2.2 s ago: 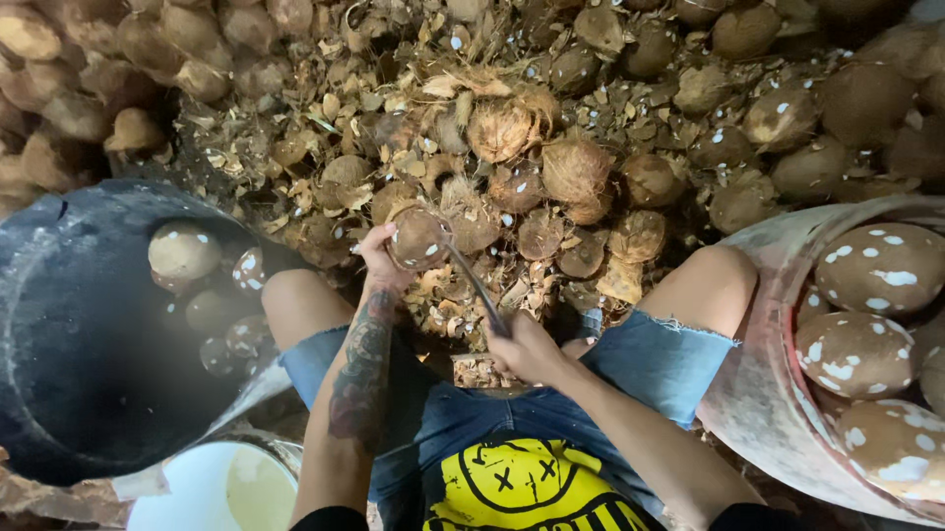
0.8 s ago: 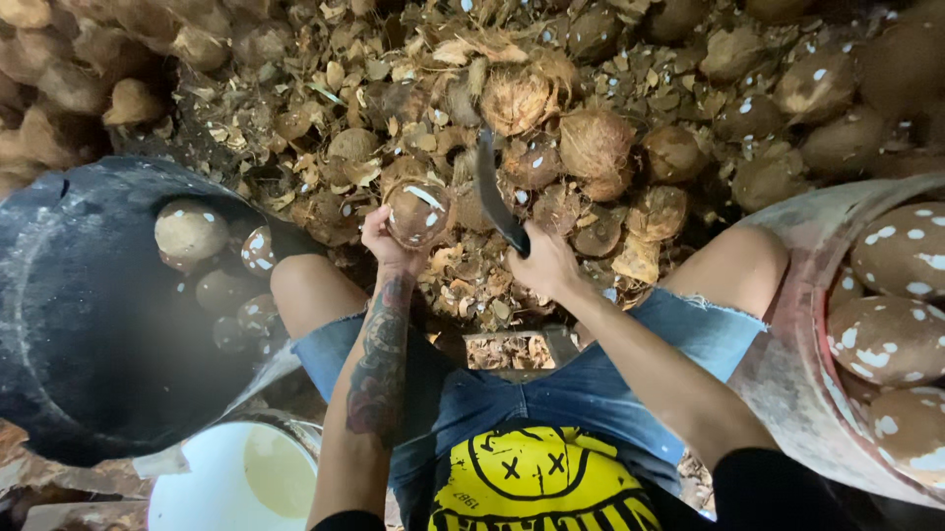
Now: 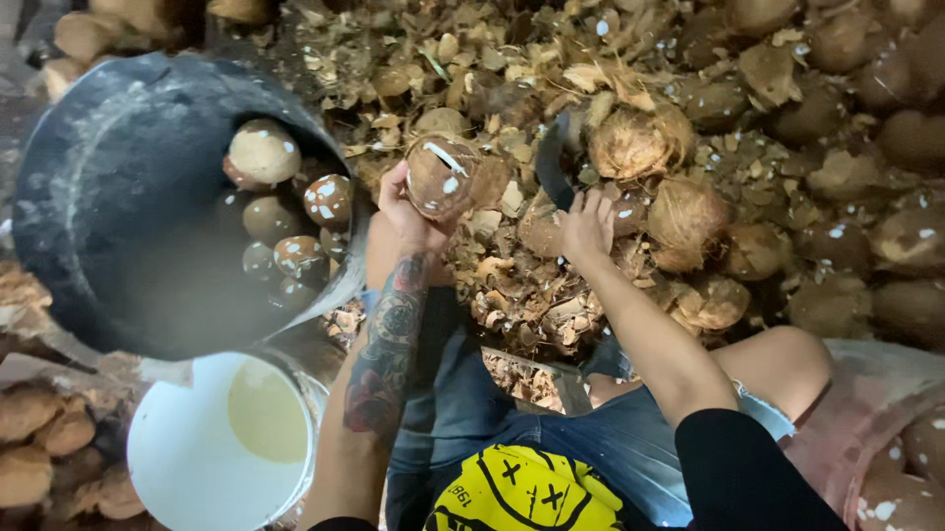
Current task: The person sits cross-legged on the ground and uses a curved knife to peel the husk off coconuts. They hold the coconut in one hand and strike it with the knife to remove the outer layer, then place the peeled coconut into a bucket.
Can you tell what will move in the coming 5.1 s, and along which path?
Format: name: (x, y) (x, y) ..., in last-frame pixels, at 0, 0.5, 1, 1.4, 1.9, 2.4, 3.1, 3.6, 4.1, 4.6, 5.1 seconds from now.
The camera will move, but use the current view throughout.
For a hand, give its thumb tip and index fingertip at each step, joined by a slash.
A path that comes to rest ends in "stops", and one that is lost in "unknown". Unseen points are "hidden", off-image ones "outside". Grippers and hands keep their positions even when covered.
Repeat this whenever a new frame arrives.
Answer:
peeled brown coconut with white cut: (440, 177) (339, 262) (326, 438) (389, 457) (382, 455) (383, 463) (365, 484) (365, 484) hidden hidden hidden
curved knife: (555, 170) (571, 157) stops
fibrous husked coconut: (687, 217) (687, 217) (687, 217) (687, 217) (687, 217) (687, 217) (687, 217) (687, 217) (687, 217) (699, 191) (703, 200)
left hand: (405, 171)/(430, 158) (300, 258)/(325, 234) (315, 428)/(323, 391) (379, 447)/(373, 437) (360, 440)/(360, 458) (355, 462)/(361, 473) (379, 429)/(361, 437) (438, 311)/(415, 306) (566, 166)/(567, 139) (542, 206)/(536, 195) (587, 195)/(583, 184)
right hand: (553, 212)/(580, 192) (482, 204)/(480, 188) (362, 472)/(315, 422) (392, 462)/(379, 436) (366, 388)/(369, 375) (363, 371)/(366, 363) (362, 344)/(361, 338) (565, 237)/(560, 227) (720, 219)/(716, 212) (666, 207)/(729, 185) (670, 215)/(729, 198)

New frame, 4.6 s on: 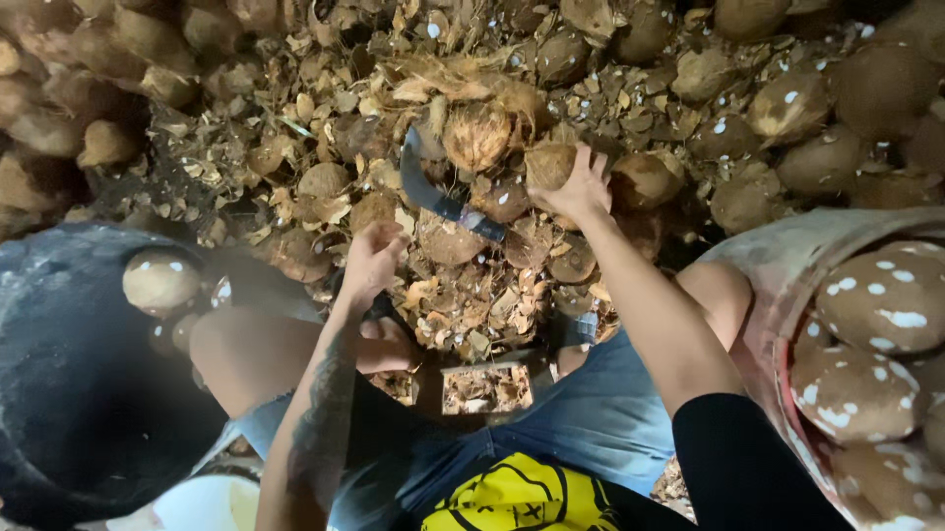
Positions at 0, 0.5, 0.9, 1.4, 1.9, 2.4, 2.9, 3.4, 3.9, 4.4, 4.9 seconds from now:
fibrous husked coconut: (551, 167) (557, 174) (506, 214) (439, 246) (429, 254) (460, 260) (457, 270) (458, 271) (440, 258) (450, 280) (442, 247)
left hand: (408, 246)/(403, 236) (437, 223)/(433, 212) (469, 268)/(452, 195) (481, 284)/(441, 216) (471, 303)/(423, 227) (483, 316)/(441, 237) (482, 322)/(443, 243) (483, 326)/(445, 244) (466, 283)/(423, 240) (484, 304)/(460, 254) (436, 262)/(421, 225)
right hand: (527, 195)/(575, 150) (533, 201)/(580, 162) (531, 239)/(550, 183) (448, 258)/(466, 216) (439, 269)/(444, 234) (484, 248)/(477, 238) (466, 256)/(470, 249) (501, 221)/(486, 235) (440, 241)/(459, 235) (461, 287)/(464, 284) (517, 246)/(512, 245)

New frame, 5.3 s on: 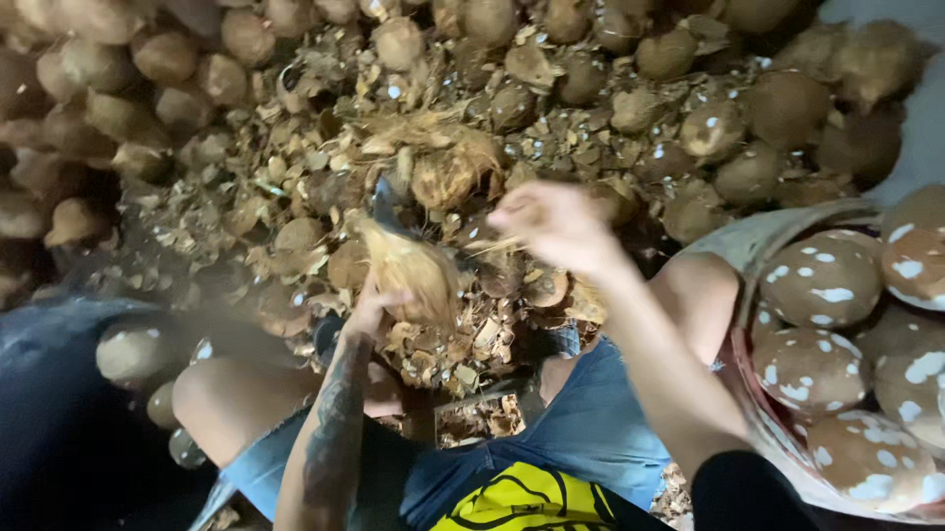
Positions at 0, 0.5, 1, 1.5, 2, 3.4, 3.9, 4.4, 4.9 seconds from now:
fibrous husked coconut: (412, 276) (444, 303) (448, 306) (441, 309) (450, 293) (446, 304) (472, 289) (472, 306) (407, 296)
strip of coconut husk fiber: hidden hidden hidden hidden hidden (460, 260) (527, 207) (542, 207) (618, 166)
left hand: (425, 304)/(409, 260) (445, 347)/(440, 265) (442, 347)/(443, 270) (453, 342)/(453, 273) (474, 318)/(457, 273) (460, 324)/(464, 284) (476, 302)/(468, 260) (459, 310)/(458, 264) (369, 292)/(376, 258)
right hand: (497, 230)/(499, 221) (443, 296)/(444, 268) (444, 284)/(449, 275) (444, 281)/(436, 275) (449, 248)/(454, 255) (481, 214)/(476, 258) (545, 160)/(537, 207) (544, 196)/(560, 202) (668, 151)/(681, 146)

